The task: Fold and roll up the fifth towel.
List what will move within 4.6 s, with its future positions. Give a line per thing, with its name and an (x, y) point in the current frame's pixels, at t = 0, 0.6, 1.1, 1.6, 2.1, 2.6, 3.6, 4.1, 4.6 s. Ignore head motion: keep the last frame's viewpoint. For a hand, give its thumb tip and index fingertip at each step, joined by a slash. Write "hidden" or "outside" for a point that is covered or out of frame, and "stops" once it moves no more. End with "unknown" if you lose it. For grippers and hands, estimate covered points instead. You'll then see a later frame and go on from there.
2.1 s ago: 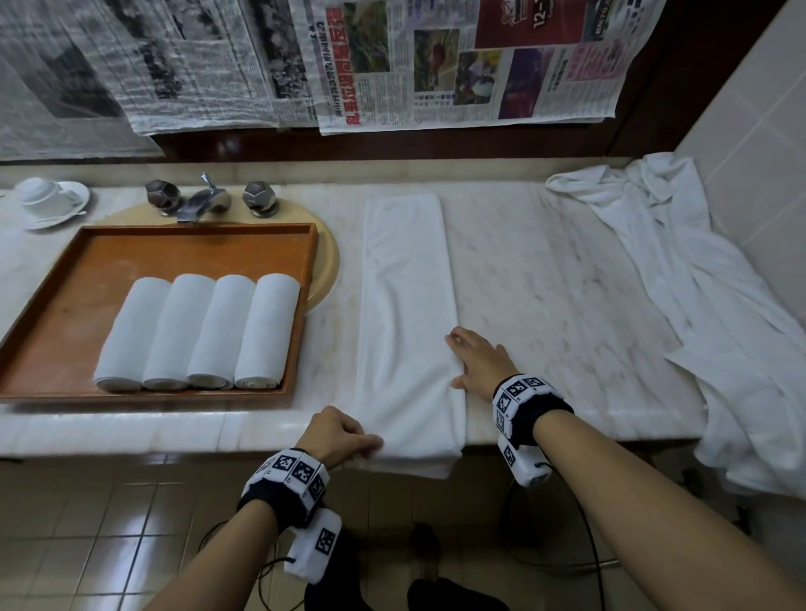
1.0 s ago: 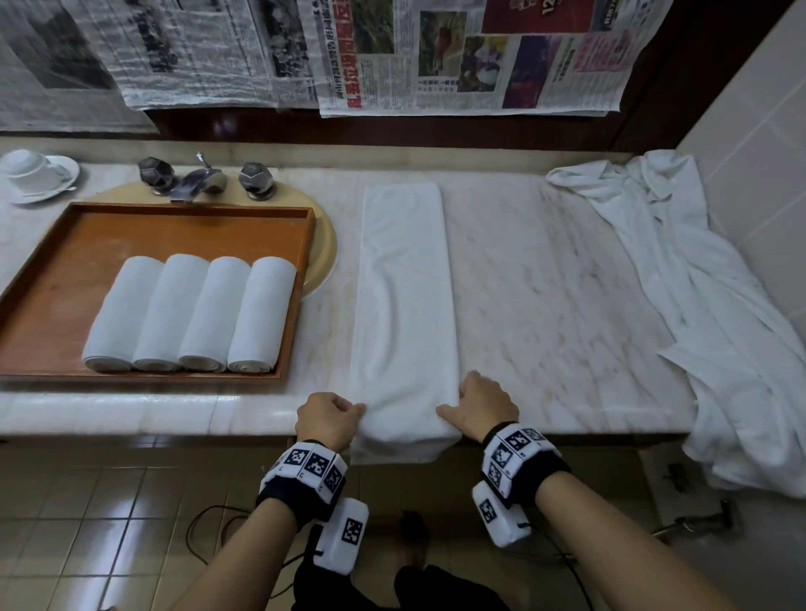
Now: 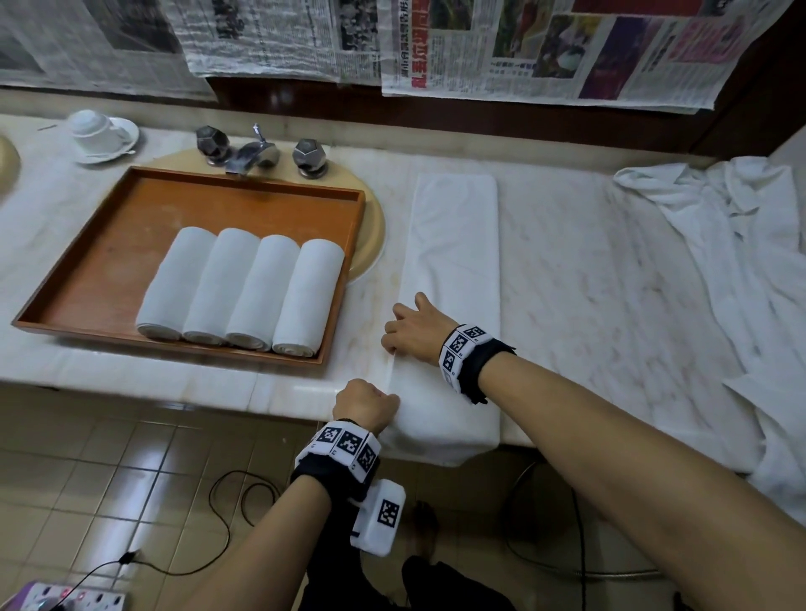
white towel: (453, 309) (455, 288) (452, 305) (455, 305) (457, 302) (460, 282) (465, 302) stops
left hand: (392, 396)/(388, 410) (392, 361)/(394, 368) (455, 308)/(427, 280) (425, 250)/(396, 243) (451, 243)/(435, 229) (444, 259)/(442, 230) (432, 331)/(431, 299) (399, 334)/(390, 304) (413, 344)/(407, 312)
right hand: (404, 331)/(394, 341) (401, 306)/(394, 314) (465, 306)/(479, 274) (472, 293)/(483, 262) (474, 293)/(483, 265) (479, 265)/(492, 239) (482, 342)/(493, 310) (517, 352)/(536, 325) (488, 361)/(502, 326)

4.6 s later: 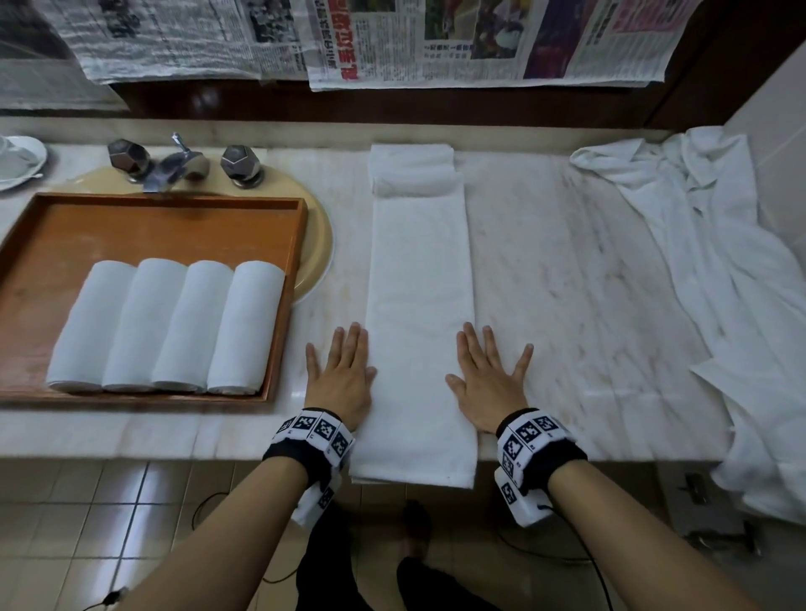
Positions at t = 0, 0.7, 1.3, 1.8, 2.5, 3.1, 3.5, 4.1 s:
white towel: (418, 312) (421, 297) (420, 300) (421, 309) (421, 299) (421, 286) stops
left hand: (368, 364)/(359, 329) (366, 369)/(351, 334) (395, 396)/(386, 354) (398, 348)/(370, 319) (392, 333)/(393, 298) (370, 374)/(357, 336) (371, 391)/(375, 352) (377, 412)/(379, 405)
right hand: (449, 374)/(462, 334) (469, 374)/(491, 338) (450, 398)/(458, 356) (445, 366)/(454, 328) (441, 341)/(450, 305) (456, 369)/(471, 327) (447, 397)/(450, 355) (460, 412)/(456, 407)

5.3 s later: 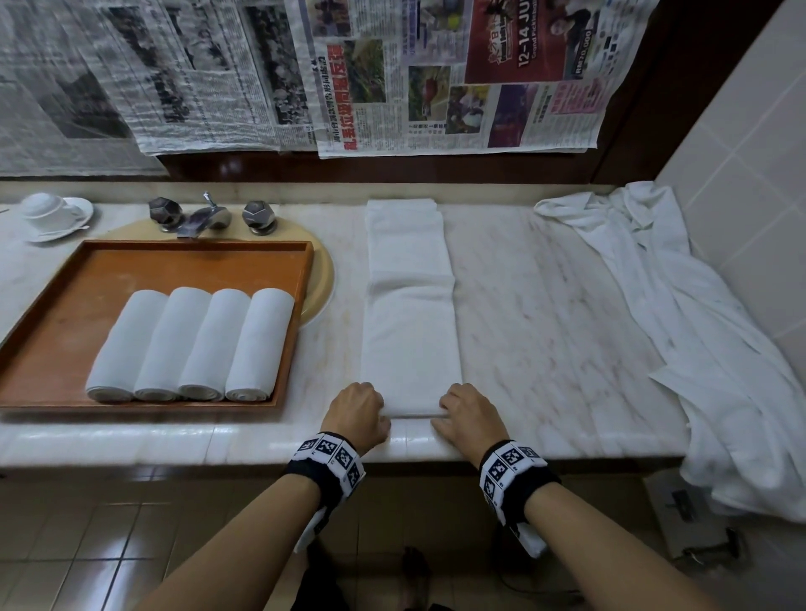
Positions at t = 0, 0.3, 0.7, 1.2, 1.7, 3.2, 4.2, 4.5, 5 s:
left hand: (378, 409)/(372, 414) (379, 401)/(376, 403) (376, 398)/(377, 396) (396, 406)/(387, 397) (391, 399)/(390, 392) (400, 396)/(402, 394) (398, 389)/(397, 391) (403, 404)/(399, 390) (398, 400)/(404, 387)
right hand: (439, 432)/(448, 428) (448, 401)/(443, 399) (455, 393)/(454, 396) (436, 416)/(443, 413) (446, 399)/(447, 394) (435, 407)/(435, 404) (439, 413)/(434, 409) (444, 418)/(429, 399) (445, 402)/(427, 390)

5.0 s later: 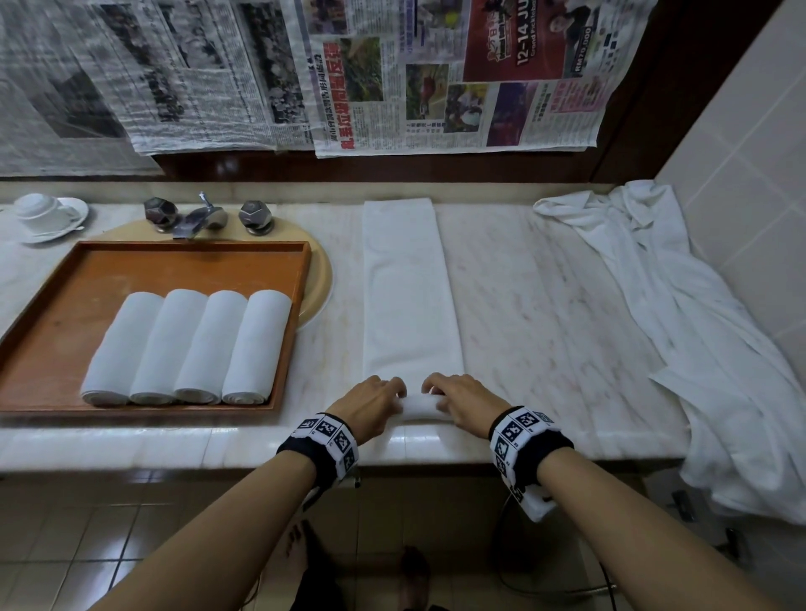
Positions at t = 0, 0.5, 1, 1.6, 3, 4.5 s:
white towel: (411, 314) (411, 309) (412, 314) (416, 316) (417, 319) (413, 339)
left hand: (397, 402)/(403, 389) (394, 396)/(401, 390) (398, 399)/(401, 401) (397, 388)/(413, 380) (398, 404)/(416, 375) (397, 414)/(412, 384)
right hand: (443, 404)/(426, 393) (435, 425)/(426, 401) (441, 407)/(422, 392) (435, 435)/(428, 391) (444, 400)/(429, 374) (447, 398)/(427, 375)

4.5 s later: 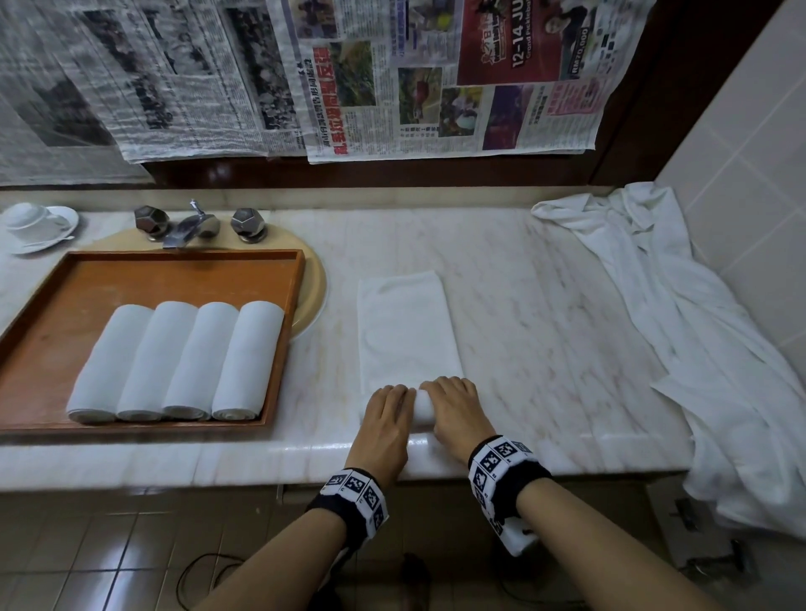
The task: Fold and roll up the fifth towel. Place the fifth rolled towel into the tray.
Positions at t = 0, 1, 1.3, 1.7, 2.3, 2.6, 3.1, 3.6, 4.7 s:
white towel: (408, 350) (404, 357) (403, 364) (406, 369) (408, 381) (410, 383) (415, 368) (411, 379) (36, 357)
left hand: (392, 428)/(408, 397) (393, 417)/(407, 386) (392, 418)/(407, 392) (386, 413)/(402, 388) (393, 391)/(403, 380) (393, 434)/(399, 383) (405, 402)/(403, 337) (397, 398)/(397, 363) (76, 333)/(64, 349)
right hand: (444, 411)/(423, 386) (430, 393)/(415, 382) (421, 414)/(417, 385) (425, 390)/(411, 375) (422, 386)/(413, 371) (426, 381)/(417, 368) (428, 403)/(423, 337) (418, 415)/(423, 371) (229, 359)/(279, 321)

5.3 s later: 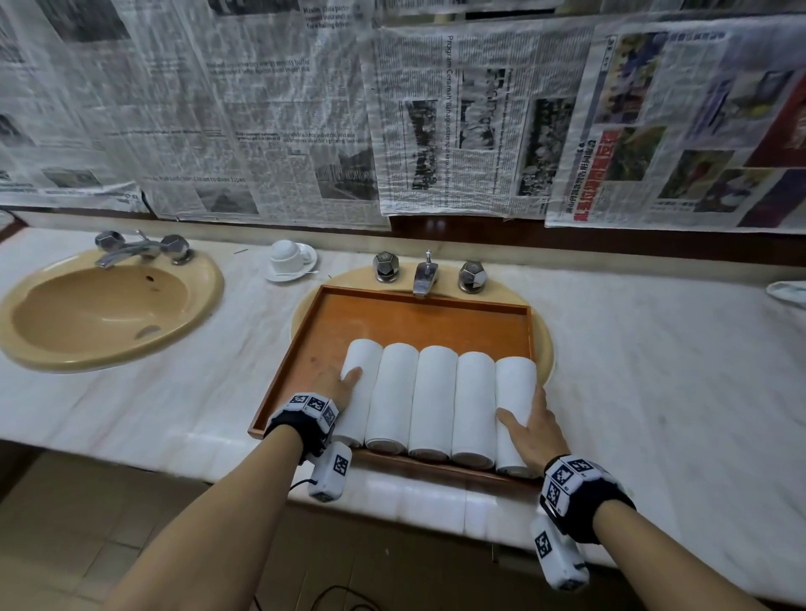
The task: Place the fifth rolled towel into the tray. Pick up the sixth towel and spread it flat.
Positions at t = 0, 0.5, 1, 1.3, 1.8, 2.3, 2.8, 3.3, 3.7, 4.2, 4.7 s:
white towel: (356, 391) (358, 391) (385, 398) hidden hidden hidden hidden hidden hidden hidden hidden
left hand: (359, 367)/(345, 389) (354, 368)/(344, 387) (516, 324)/(525, 323) outside outside outside outside outside unknown
right hand: (497, 409)/(533, 383) (500, 406)/(536, 384) (594, 359)/(581, 371) outside outside outside outside unknown

